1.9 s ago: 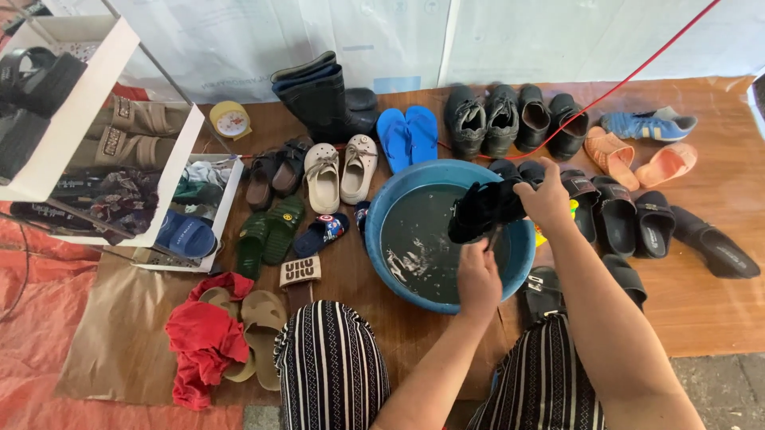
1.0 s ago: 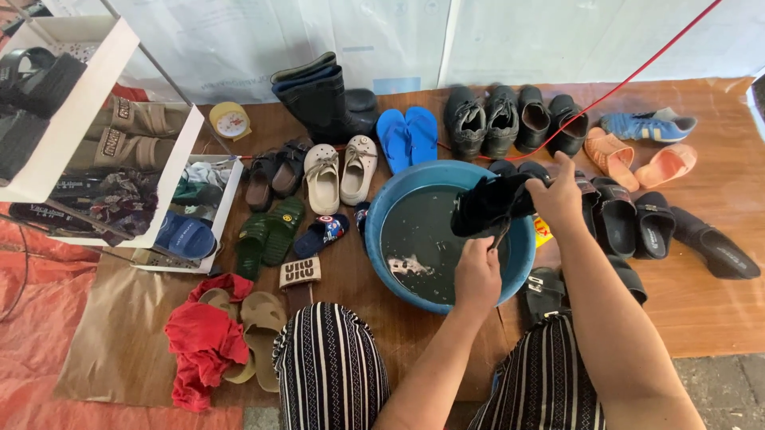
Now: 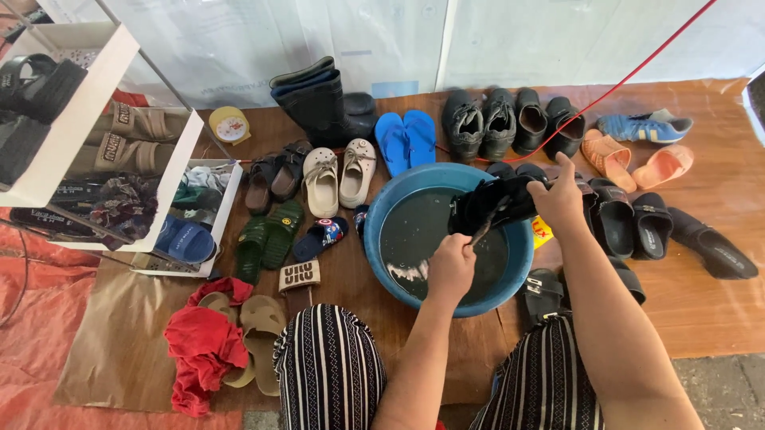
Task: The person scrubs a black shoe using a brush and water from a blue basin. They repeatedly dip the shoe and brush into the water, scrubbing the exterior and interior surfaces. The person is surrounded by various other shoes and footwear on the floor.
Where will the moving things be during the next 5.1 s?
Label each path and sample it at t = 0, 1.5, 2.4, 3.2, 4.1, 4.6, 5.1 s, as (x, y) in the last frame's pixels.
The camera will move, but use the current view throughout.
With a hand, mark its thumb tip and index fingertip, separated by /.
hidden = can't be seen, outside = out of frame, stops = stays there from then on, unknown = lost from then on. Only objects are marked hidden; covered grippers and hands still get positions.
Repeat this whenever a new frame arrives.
black slide sandal: (494, 204) (494, 208) (499, 198) (519, 200) (494, 209) (492, 208) (502, 210)
thin dark scrubbing brush: (484, 227) (450, 237) (469, 238) (425, 263) (485, 232) (468, 237) (430, 252)
left hand: (465, 248)/(469, 243) (442, 255)/(443, 252) (463, 255)/(462, 249) (427, 283)/(426, 285) (475, 248)/(476, 238) (464, 254)/(463, 245) (426, 263)/(423, 261)
right hand: (533, 182)/(560, 155) (526, 184)/(553, 153) (542, 177)/(573, 148) (551, 181)/(583, 152) (520, 189)/(547, 155) (517, 187)/(543, 151) (523, 189)/(551, 152)

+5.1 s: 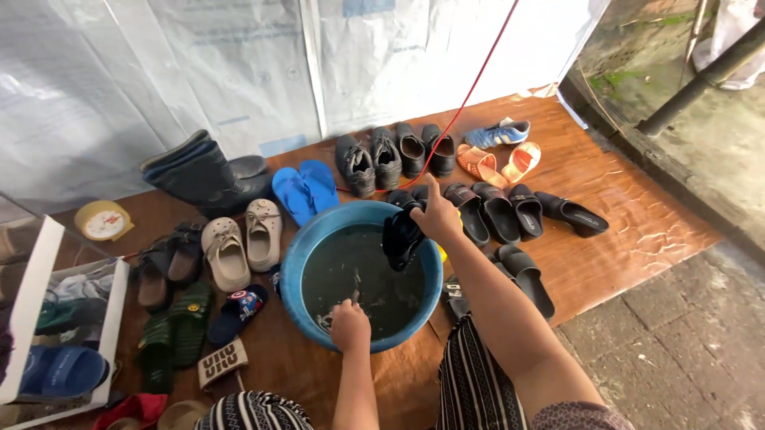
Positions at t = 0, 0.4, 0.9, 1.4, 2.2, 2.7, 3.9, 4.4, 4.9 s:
black slide sandal: (403, 235) (400, 237) (392, 235) (384, 234) (381, 240) stops
thin dark scrubbing brush: (355, 293) (364, 283) (377, 270) (379, 265) (389, 263) (396, 263) (377, 274) (375, 271) (382, 272)
left hand: (354, 305)/(352, 303) (352, 320)/(357, 328) (372, 287)/(374, 279) (378, 283)/(377, 275) (389, 280)/(387, 271) (392, 280)/(392, 272) (378, 290)/(376, 282) (377, 287)/(375, 279) (384, 288)/(382, 276)
right hand: (413, 212)/(426, 175) (413, 212)/(424, 176) (404, 210)/(418, 176) (403, 209)/(415, 177) (396, 214)/(410, 180) (401, 210)/(414, 179) stops

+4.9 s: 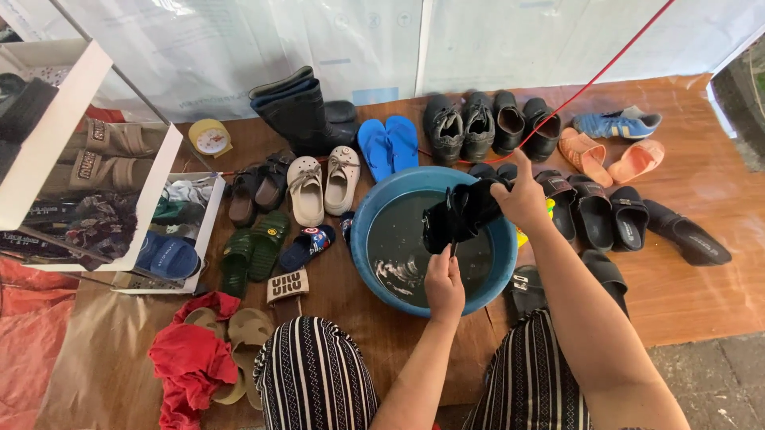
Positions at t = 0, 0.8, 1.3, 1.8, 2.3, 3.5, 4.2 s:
black slide sandal: (464, 213) (478, 203) (492, 207) (488, 212) (475, 214) (469, 206) (483, 205)
thin dark scrubbing brush: (453, 241) (440, 247) (435, 261) (430, 261) (438, 246) (449, 250) (449, 248)
left hand: (452, 257)/(452, 245) (433, 263)/(432, 260) (425, 274)/(428, 277) (424, 271)/(424, 278) (431, 263)/(431, 262) (449, 266)/(445, 258) (443, 273)/(441, 267)
right hand: (495, 187)/(516, 151) (507, 181)/(534, 146) (512, 184)/(538, 149) (507, 189)/(533, 152) (499, 189)/(520, 152) (500, 182)/(523, 144) (506, 183)/(528, 146)

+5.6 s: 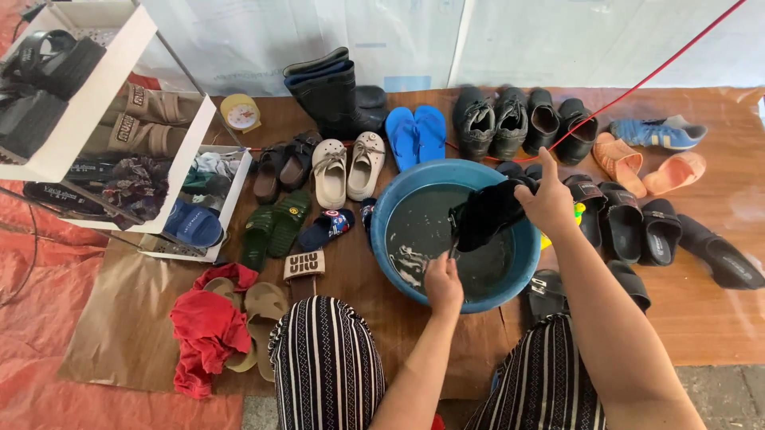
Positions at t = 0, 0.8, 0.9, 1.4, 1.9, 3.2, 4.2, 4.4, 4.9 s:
black slide sandal: (490, 213) (489, 210) (485, 213) (487, 210) (499, 199) (497, 194) (486, 204) stops
thin dark scrubbing brush: (454, 242) (460, 253) (463, 255) (468, 251) (478, 243) (479, 237) (457, 238) (461, 242) (475, 246)
left hand: (450, 258)/(448, 252) (462, 269)/(460, 270) (471, 270)/(468, 270) (469, 268)/(469, 267) (478, 265)/(471, 256) (476, 255)/(486, 253) (460, 251)/(469, 253) (462, 255)/(470, 258) (475, 258)/(485, 262)
right hand: (520, 188)/(543, 149) (520, 187)/(541, 151) (515, 188)/(536, 153) (519, 184)/(542, 150) (532, 179)/(561, 148) (547, 175)/(576, 146) (528, 182)/(553, 145) (522, 187)/(546, 148) (525, 185)/(552, 145)

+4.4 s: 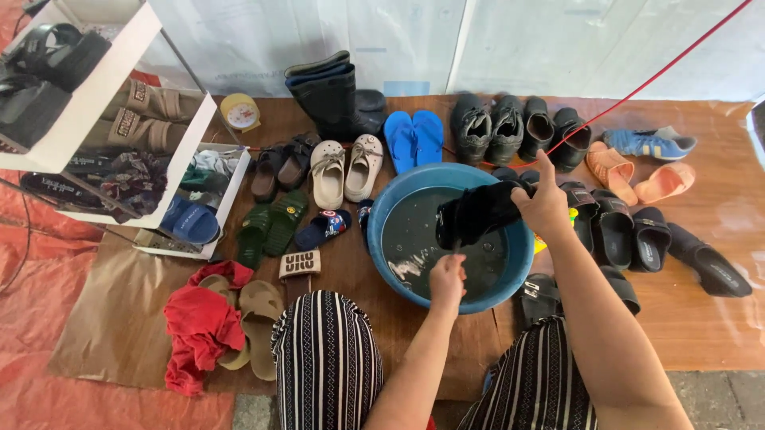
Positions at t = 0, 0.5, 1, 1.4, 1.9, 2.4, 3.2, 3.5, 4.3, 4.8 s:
black slide sandal: (482, 211) (484, 211) (483, 207) (480, 213) (489, 202) (504, 204) (483, 208) (482, 208) (485, 205) (492, 204)
left hand: (457, 256)/(465, 260) (470, 260)/(480, 264) (467, 257)/(478, 260) (467, 256)/(477, 260) (452, 264)/(463, 264) (438, 295)/(437, 301) (444, 252)/(446, 249) (441, 254)/(452, 255) (455, 263)/(468, 262) (455, 269)/(467, 270)
right hand: (517, 191)/(541, 153) (520, 189)/(547, 151) (524, 186)/(551, 151) (518, 189)/(545, 152) (529, 185)/(560, 149) (535, 188)/(569, 150) (521, 190)/(551, 149) stops

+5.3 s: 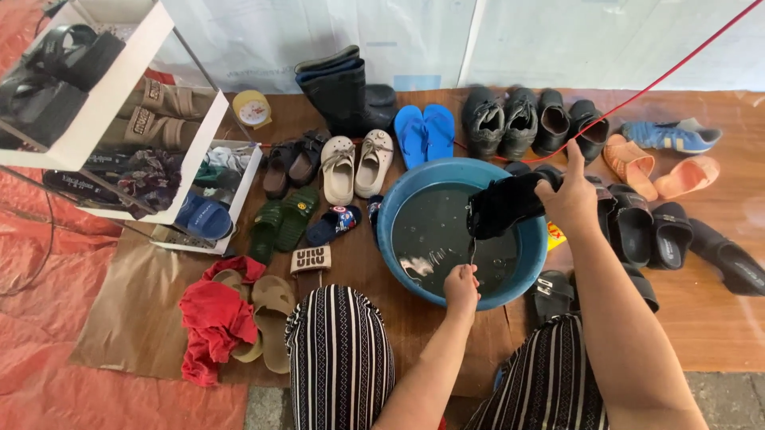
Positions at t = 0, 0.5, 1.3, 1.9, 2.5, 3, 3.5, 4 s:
black slide sandal: (508, 203) (528, 212) (525, 211) (512, 200) (506, 192) (491, 191) (467, 188) (456, 201)
thin dark scrubbing brush: (472, 248) (480, 258) (453, 258) (460, 231) (451, 173) (444, 149) (424, 167) (429, 147)
left hand: (465, 267)/(476, 270) (466, 268)/(472, 275) (449, 267)/(445, 274) (452, 247)/(457, 249) (445, 184)/(444, 192) (425, 166)/(421, 171) (417, 177)/(416, 178) (410, 161)/(405, 167)
right hand: (538, 185)/(570, 143) (561, 186)/(592, 149) (553, 187)/(586, 148) (556, 178)/(586, 142) (573, 193)/(620, 175) (560, 195)/(595, 182) (521, 186)/(557, 162) (503, 223)/(533, 213)

